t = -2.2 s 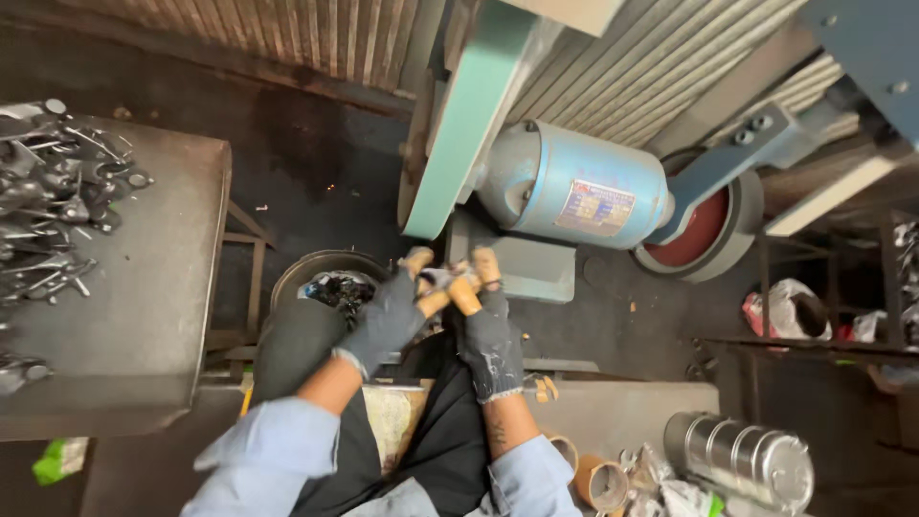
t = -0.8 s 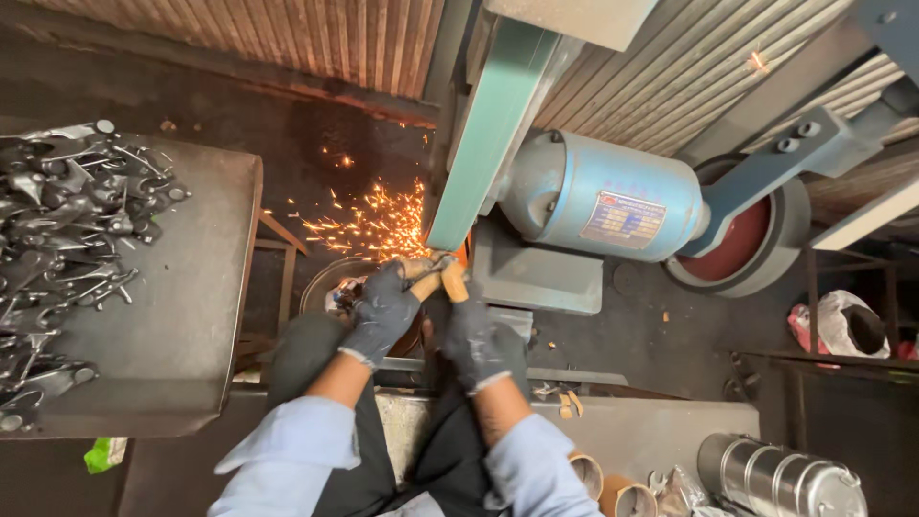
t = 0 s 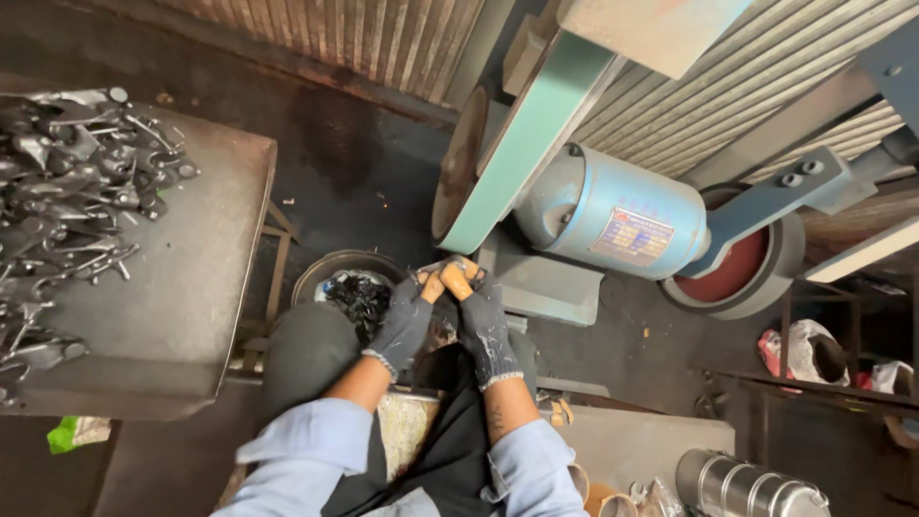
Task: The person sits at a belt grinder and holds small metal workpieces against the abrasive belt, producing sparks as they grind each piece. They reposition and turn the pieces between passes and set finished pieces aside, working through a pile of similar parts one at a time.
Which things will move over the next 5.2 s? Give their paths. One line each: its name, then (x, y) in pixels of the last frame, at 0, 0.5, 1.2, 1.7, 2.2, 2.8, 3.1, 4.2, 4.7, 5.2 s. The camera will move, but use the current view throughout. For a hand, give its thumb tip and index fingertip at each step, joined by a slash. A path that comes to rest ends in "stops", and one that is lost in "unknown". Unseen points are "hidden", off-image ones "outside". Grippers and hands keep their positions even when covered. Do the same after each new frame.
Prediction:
forked metal workpiece: (442, 269) (437, 256) (459, 263) (464, 278) (452, 278) (446, 269) (446, 302) (440, 271) (451, 282) (464, 260)
left hand: (440, 279)/(448, 270) (430, 267)/(434, 263) (456, 267)/(454, 265) (458, 292)/(456, 280) (459, 297)/(470, 292) (444, 279)/(459, 280) (428, 334)/(436, 278) (439, 271)/(448, 276) (448, 297)/(450, 271) (463, 271)/(456, 272)
right hand: (450, 273)/(445, 265) (442, 266)/(439, 260) (467, 268)/(463, 266) (467, 300)/(461, 285) (442, 299)/(439, 279) (441, 284)/(431, 284) (440, 320)/(447, 286) (444, 287)/(431, 280) (455, 286)/(443, 281) (477, 279)/(467, 275)

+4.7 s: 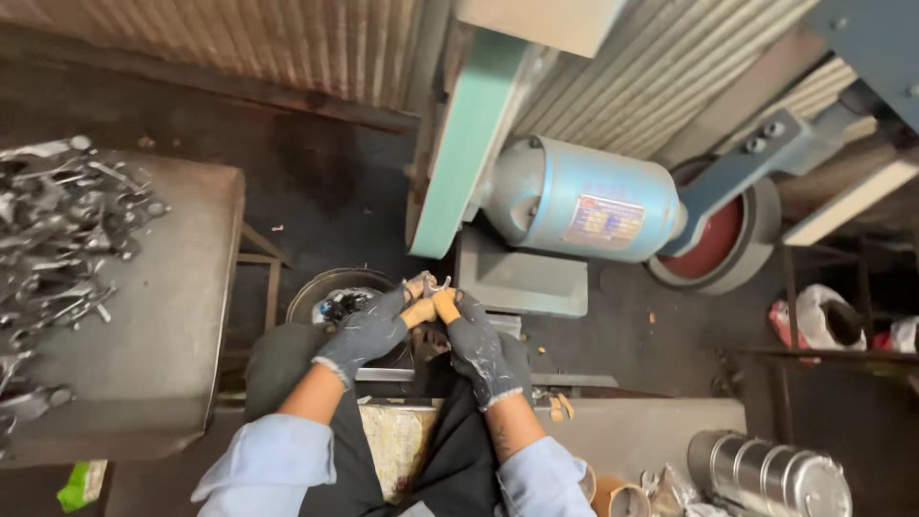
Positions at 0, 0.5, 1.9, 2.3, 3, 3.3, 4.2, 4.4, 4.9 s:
forked metal workpiece: (434, 289) (445, 265) hidden hidden hidden hidden hidden hidden hidden
forked metal workpiece: (37, 401) (37, 401) (420, 367) (417, 324) (424, 264) (426, 263) (425, 261) (435, 263) (440, 299)
left hand: (430, 304)/(431, 278) (444, 276)/(439, 278) (401, 344)/(395, 318) (408, 330)/(398, 336) (413, 277)/(416, 283) (418, 268)/(421, 267) (424, 266)/(425, 265) (438, 268)/(432, 267) (425, 319)/(428, 303)
right hand: (437, 292)/(426, 288) (461, 283)/(451, 280) (432, 325)/(412, 319) (432, 329)/(408, 319) (431, 273)/(423, 266) (432, 268)/(424, 269) (437, 272)/(430, 268) (450, 269)/(442, 267) (435, 306)/(457, 273)

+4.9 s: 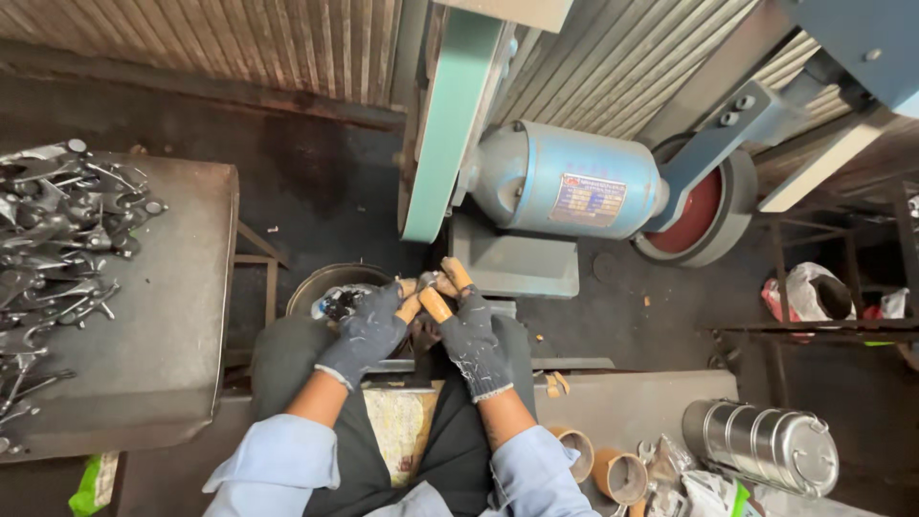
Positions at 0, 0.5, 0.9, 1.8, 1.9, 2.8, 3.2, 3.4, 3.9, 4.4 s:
forked metal workpiece: (431, 283) (420, 255) (412, 252) (415, 251) (422, 251) (440, 258) (426, 286) (430, 295) (418, 263) (428, 304)
left hand: (419, 306)/(422, 291) (413, 274)/(409, 268) (407, 272)/(396, 264) (404, 262)/(406, 249) (416, 258)/(418, 252) (444, 260)/(440, 261) (423, 305)/(420, 284) (428, 330)/(426, 273) (417, 278)/(427, 273) (418, 326)/(425, 282)
right hand: (428, 293)/(448, 260) (419, 259)/(416, 266) (431, 254)/(411, 249) (420, 258)/(410, 258) (429, 255)/(421, 258) (453, 263)/(442, 258) (422, 297)/(427, 297) (436, 320)/(446, 300) (417, 275)/(414, 271) (423, 305)/(414, 283)

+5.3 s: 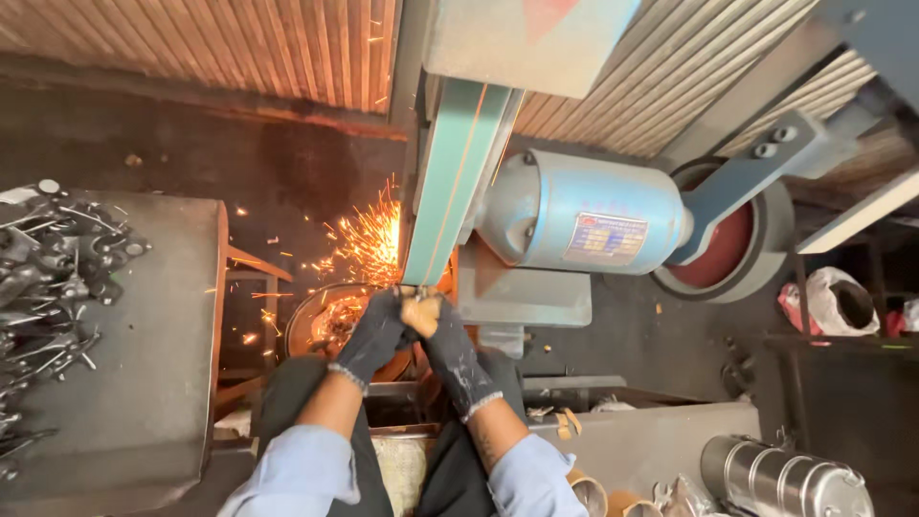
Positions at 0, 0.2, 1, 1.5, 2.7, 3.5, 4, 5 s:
forked metal workpiece: (419, 293) (423, 303) (429, 282) (453, 276) hidden hidden hidden hidden
forked metal workpiece: hidden hidden hidden hidden hidden (126, 440) (207, 447) (400, 292)
pile of metal workpieces: (52, 287) (52, 287) (52, 287) (52, 287) (9, 306) (26, 325) (77, 320) (77, 320)
left hand: (425, 301)/(430, 304) (430, 328)/(435, 310) (428, 288)/(424, 286) (466, 296)/(462, 294) outside (189, 445)/(117, 429) (257, 455)/(221, 409) (401, 305)/(391, 292)
right hand: (407, 310)/(403, 305) (418, 315)/(410, 308) (438, 292)/(429, 296) (466, 268)/(447, 264) (381, 431)/(401, 407) (385, 427)/(389, 401) (346, 450)/(351, 390) (415, 290)/(395, 293)

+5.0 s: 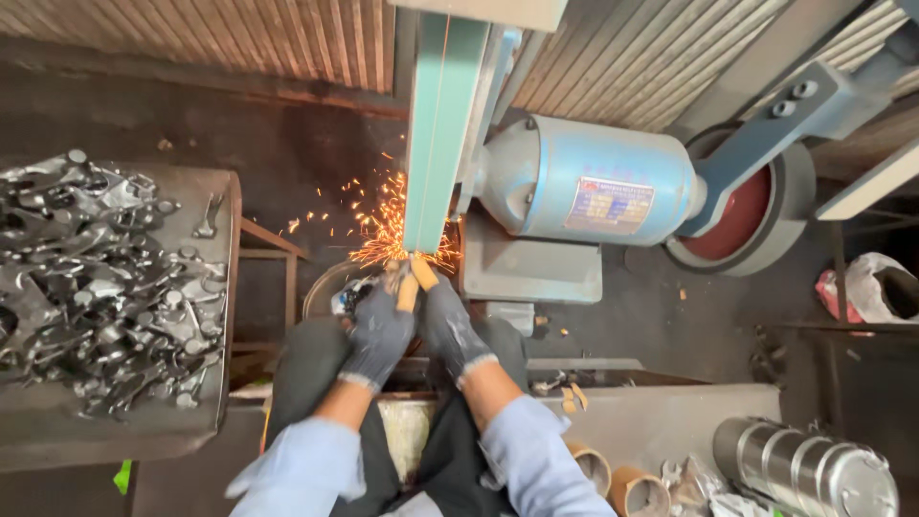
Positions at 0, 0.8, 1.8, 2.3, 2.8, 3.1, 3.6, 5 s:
forked metal workpiece: (409, 263) (428, 255) (424, 258) (422, 260) (437, 259) (423, 256) (447, 258) (425, 273)
left hand: (410, 275)/(401, 264) (425, 257)/(428, 258) (417, 274)/(416, 264) (422, 271)/(406, 272) (429, 276)/(440, 273) (416, 263)/(418, 257) (443, 262)/(442, 257) (428, 273)/(441, 275)
right hand: (424, 261)/(404, 264) (438, 260)/(431, 264) (421, 266)/(418, 264) (434, 257)/(411, 256) (427, 264)/(423, 263) (429, 265)/(427, 262) (457, 268)/(452, 261) (419, 296)/(415, 271)

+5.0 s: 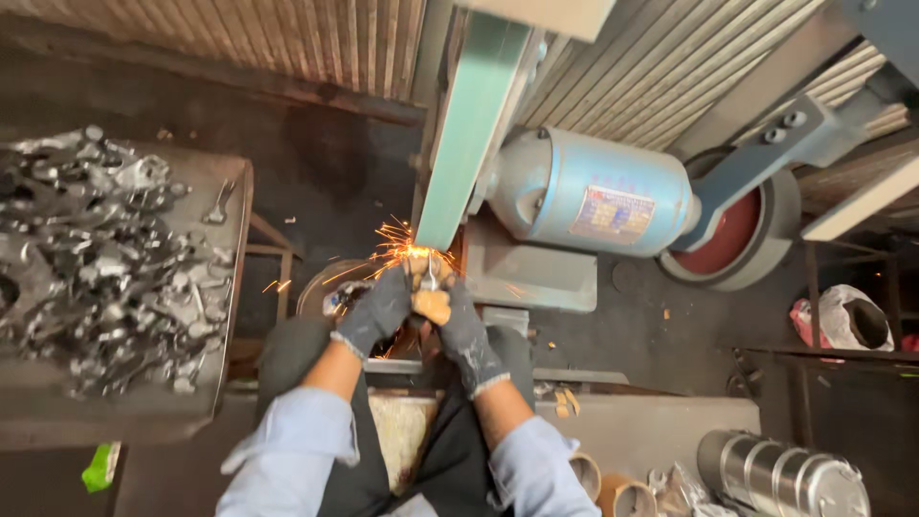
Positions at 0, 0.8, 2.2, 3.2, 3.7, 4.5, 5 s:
forked metal workpiece: (429, 273) (436, 300) (438, 299) (462, 269) hidden hidden hidden
forked metal workpiece: (218, 204) (218, 204) (218, 204) (218, 204) (218, 204) (431, 331) (415, 261)
left hand: (432, 273)/(444, 276) (433, 327)/(442, 283) (442, 318)/(450, 283) (455, 289)/(440, 277) (349, 239)/(345, 232) (441, 366)/(416, 321) (418, 278)/(412, 287)
right hand: (422, 295)/(419, 270) (425, 324)/(428, 284) (444, 299)/(424, 293) (470, 276)/(463, 270) (472, 279)/(477, 263) (445, 314)/(431, 306) (425, 254)/(408, 256)

